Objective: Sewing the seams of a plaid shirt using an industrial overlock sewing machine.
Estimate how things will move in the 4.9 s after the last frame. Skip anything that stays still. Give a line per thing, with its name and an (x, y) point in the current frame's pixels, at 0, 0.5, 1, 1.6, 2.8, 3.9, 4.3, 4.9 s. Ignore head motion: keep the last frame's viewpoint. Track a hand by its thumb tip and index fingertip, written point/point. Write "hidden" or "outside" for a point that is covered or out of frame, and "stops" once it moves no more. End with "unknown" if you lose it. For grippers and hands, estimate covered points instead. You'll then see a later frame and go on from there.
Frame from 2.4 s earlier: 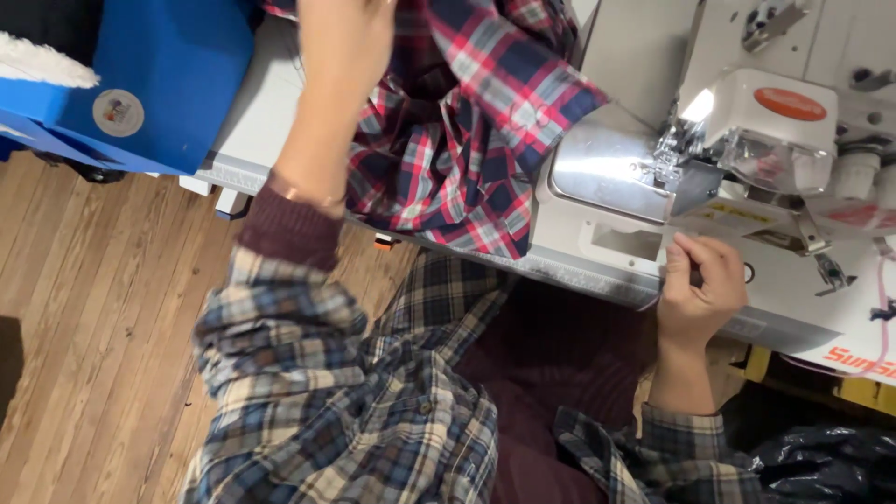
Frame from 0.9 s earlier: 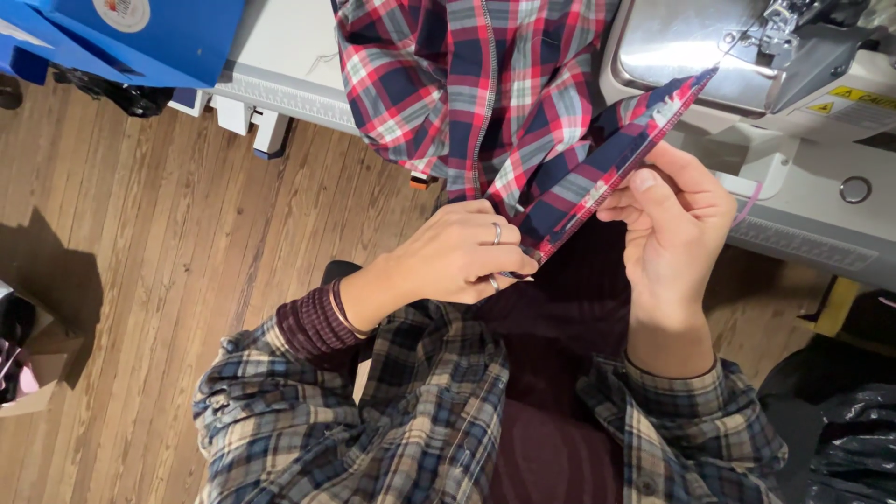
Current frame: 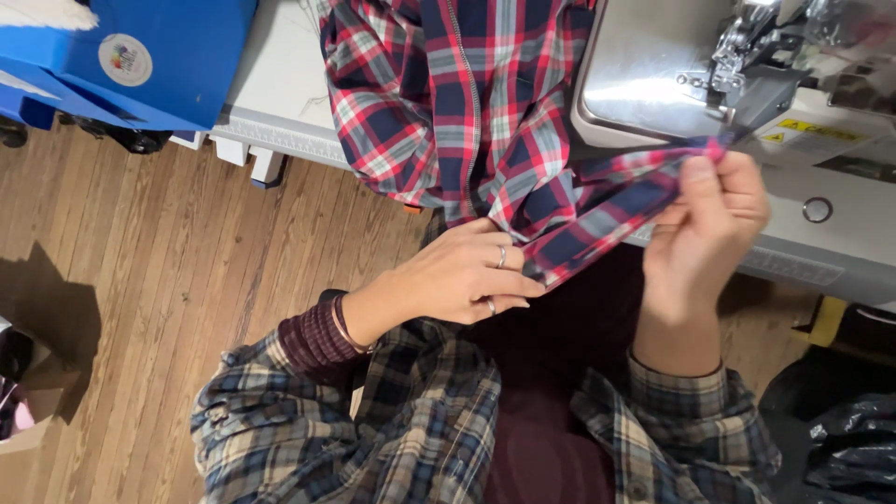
red and navy plaid shirt: (476, 119) (499, 106) (492, 115) (482, 119) (506, 99) (485, 162) (512, 134) (534, 133)
left hand: (516, 305)/(537, 293) (544, 275)/(539, 257) (687, 206)/(713, 121) (663, 210)/(661, 200) outside (566, 179)/(563, 151) (535, 25)/outside outside
right hand: (695, 159)/(698, 160) (775, 213)/(783, 214) (716, 239)/(741, 189) (666, 212)/(712, 208) (643, 307)/(626, 270) (659, 203)/(668, 171) (714, 190)/(714, 174) (712, 198)/(748, 210)

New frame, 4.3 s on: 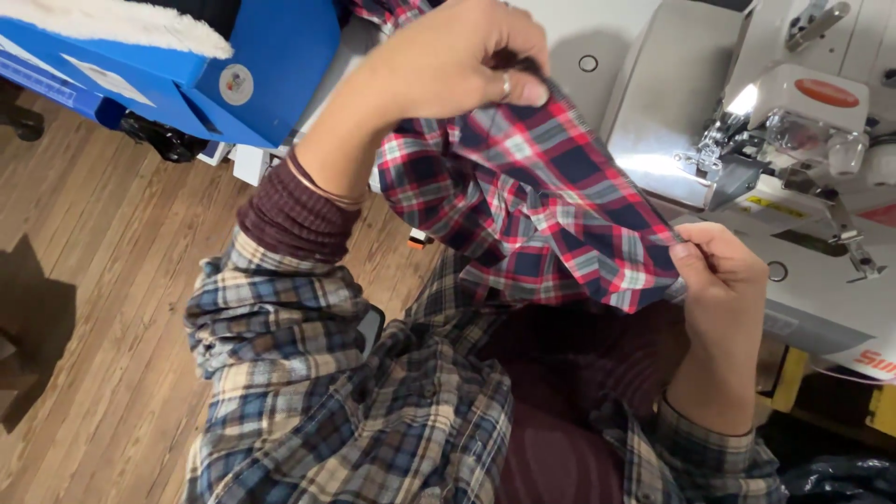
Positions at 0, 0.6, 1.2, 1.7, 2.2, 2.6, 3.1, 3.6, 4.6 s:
red and navy plaid shirt: (511, 182) (531, 181) (530, 182) (527, 183) (521, 183) (468, 139) (477, 151) (479, 153) (471, 153)
left hand: (539, 98)/(538, 77) (566, 66)/(599, 61) (559, 77)/(590, 55) (559, 75)/(593, 60) (609, 79)/(595, 51) (664, 135)/(655, 118) (651, 188)/(649, 181) (662, 205)/(654, 176) (639, 245)/(655, 216)
right hand: (676, 246)/(675, 233) (673, 251)/(702, 263) (671, 250)/(709, 269) (672, 246)/(705, 267) (657, 252)/(680, 258) (568, 308)/(563, 303) (548, 349)/(548, 341) (561, 361)/(563, 350) (570, 349)/(569, 343)

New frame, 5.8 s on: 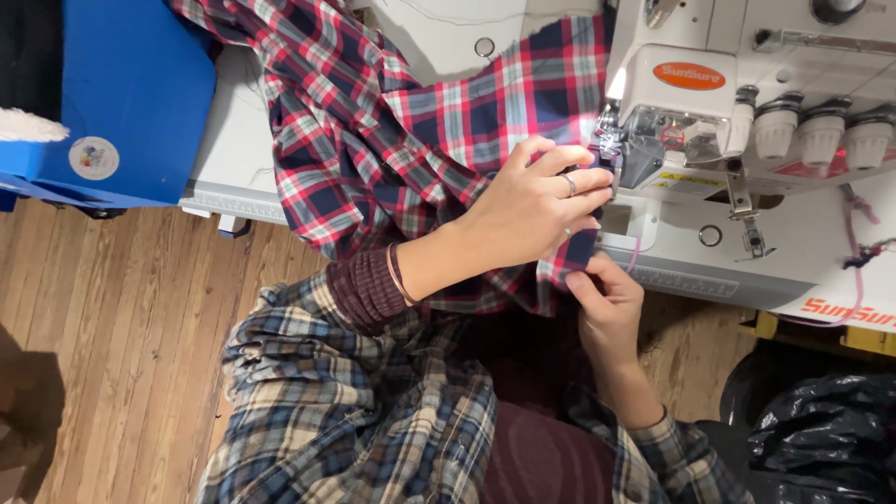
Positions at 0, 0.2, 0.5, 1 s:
left hand: (588, 226)/(604, 192) (590, 223)/(603, 190) (585, 212)/(601, 189) (587, 170)/(595, 160)
right hand: (571, 274)/(567, 268) (583, 254)/(581, 251) (591, 222)/(583, 232) (610, 196)/(600, 212)

